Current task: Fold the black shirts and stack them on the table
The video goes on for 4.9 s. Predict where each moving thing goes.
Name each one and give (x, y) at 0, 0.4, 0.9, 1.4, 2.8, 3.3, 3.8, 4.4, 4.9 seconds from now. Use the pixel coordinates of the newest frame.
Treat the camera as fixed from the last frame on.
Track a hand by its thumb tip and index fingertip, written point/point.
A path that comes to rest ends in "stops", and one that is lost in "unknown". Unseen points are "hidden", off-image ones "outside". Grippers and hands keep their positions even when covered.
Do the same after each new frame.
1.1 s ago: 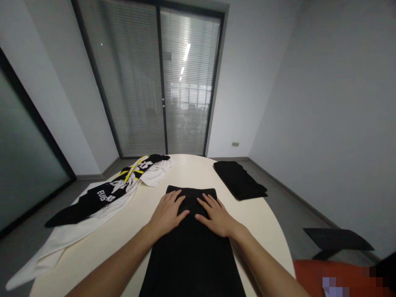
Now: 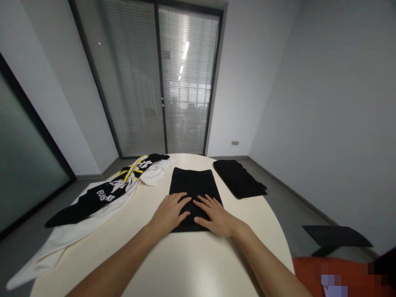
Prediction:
plain black garment: (194, 196) (194, 196) (195, 200) (196, 210) (196, 236) (197, 237) (196, 235) (194, 233) (195, 209)
left hand: (190, 214)/(192, 200) (192, 234)/(196, 208) (185, 242)/(195, 215) (189, 219)/(189, 222) (171, 205)/(173, 202) (174, 202)/(172, 198) (173, 200)/(173, 196) (170, 194)/(169, 190) (170, 189)/(168, 184)
right hand: (196, 221)/(194, 201) (198, 216)/(197, 198) (202, 223)/(198, 204) (205, 214)/(201, 212) (213, 202)/(214, 194) (213, 202)/(213, 191) (215, 195)/(218, 196) (217, 194)/(220, 193) (224, 191)/(222, 189)

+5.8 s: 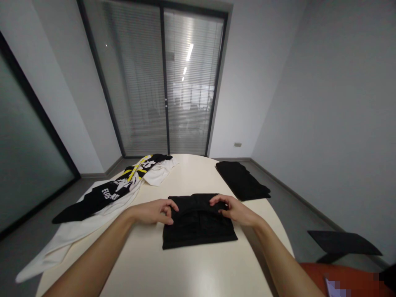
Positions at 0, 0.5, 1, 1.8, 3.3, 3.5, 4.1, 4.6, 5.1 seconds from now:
plain black garment: (199, 220) (198, 207) (198, 205) (195, 208) (196, 209) (197, 210) (200, 219) (206, 223) (210, 228)
left hand: (174, 223)/(178, 214) (176, 225)/(184, 210) (174, 217)/(178, 213) (180, 217)/(179, 215) (186, 209)/(188, 194) (188, 220)/(189, 196) (194, 216)/(187, 210) (199, 237)/(204, 210) (195, 230)/(198, 204)
right hand: (222, 214)/(211, 204) (215, 210)/(209, 191) (222, 207)/(213, 194) (205, 223)/(198, 201) (196, 225)/(196, 222) (196, 211)/(195, 197) (207, 227)/(197, 206) (209, 211)/(208, 204) (207, 213)/(205, 199)

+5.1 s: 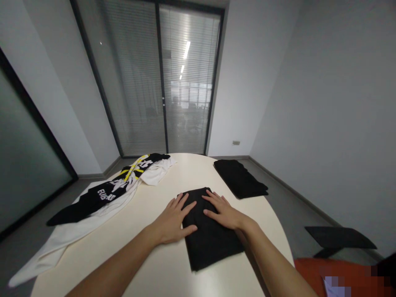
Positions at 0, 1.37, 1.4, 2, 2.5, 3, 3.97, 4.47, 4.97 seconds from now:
plain black garment: (207, 227) (224, 187) (226, 186) (237, 170) (236, 175) (235, 175) (239, 172) stops
left hand: (193, 228)/(196, 202) (187, 207)/(183, 193) (187, 208)/(184, 194) (187, 207)/(185, 195) (188, 207)/(185, 195) (187, 208)/(185, 195) (136, 180)/(134, 174) (135, 175)/(135, 166) (140, 178)/(141, 177)
right hand: (205, 211)/(203, 197) (225, 171)/(219, 167) (225, 169)/(220, 165) (239, 157)/(236, 154) (235, 158)/(236, 159) (226, 166)/(231, 164) (208, 193)/(208, 187) stops

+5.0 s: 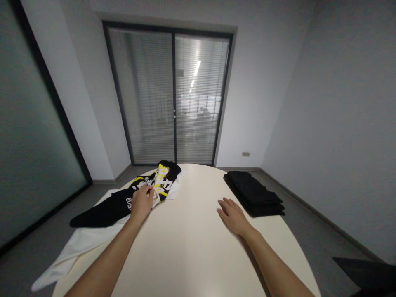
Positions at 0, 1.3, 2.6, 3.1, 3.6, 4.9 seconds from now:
black shirt with white and yellow print: (135, 196) (146, 201) (174, 211) (231, 203) (207, 211) (201, 227)
white shirt: (101, 233) (101, 233) (101, 233) (110, 212) (105, 222) (111, 221)
left hand: (153, 189)/(153, 188) (175, 208)/(182, 210) (198, 229)/(208, 213) (160, 199)/(159, 189) (146, 195)/(140, 189) (192, 208)/(186, 191)
right hand: (219, 210)/(219, 202) (220, 210)/(219, 202) (200, 225)/(199, 203) (253, 191)/(264, 181) (214, 221)/(217, 192) (213, 202)/(214, 196)

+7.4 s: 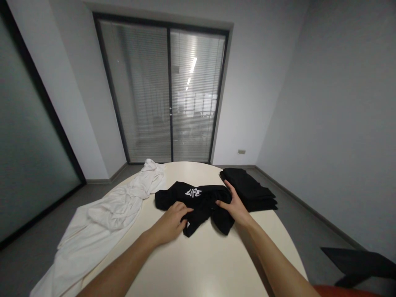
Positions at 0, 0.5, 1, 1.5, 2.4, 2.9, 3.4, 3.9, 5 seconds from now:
black shirt with white and yellow print: (198, 205) (196, 205) (199, 210) (195, 200) (195, 218) (192, 234) (191, 241) (191, 249) (190, 246)
left hand: (183, 221)/(194, 212) (164, 200)/(169, 196) (176, 231)/(186, 224) (163, 197)/(167, 192) (178, 213)/(180, 208) (177, 214)/(168, 219) (177, 206)/(168, 219) (165, 209)/(163, 209) (172, 204)/(167, 210)
right hand: (217, 200)/(225, 180) (229, 191)/(238, 178) (209, 223)/(202, 222) (221, 196)/(219, 194) (211, 228)/(206, 218) (217, 223)/(226, 230) (221, 196)/(220, 187) (221, 213)/(224, 212) (232, 203)/(229, 199)

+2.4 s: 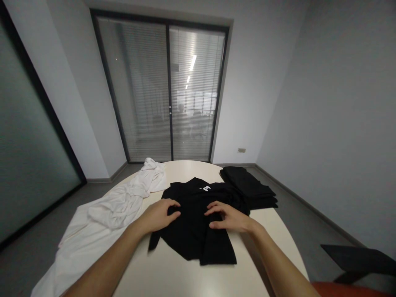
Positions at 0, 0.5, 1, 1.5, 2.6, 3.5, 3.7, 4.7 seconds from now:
black shirt with white and yellow print: (196, 216) (193, 232) (192, 239) (193, 247) (191, 244) (191, 239) stops
left hand: (179, 212)/(181, 207) (178, 212)/(169, 218) (178, 204)/(169, 218) (166, 207)/(164, 208) (173, 202)/(168, 208) (164, 189)/(166, 186) (155, 186)/(157, 182) (153, 190)/(153, 180)
right hand: (212, 226)/(207, 216) (219, 221)/(227, 228) (222, 194)/(220, 185) (222, 211)/(225, 210) (233, 202)/(230, 198) (233, 202)/(233, 194) (232, 202)/(230, 192) (234, 188)/(235, 182)

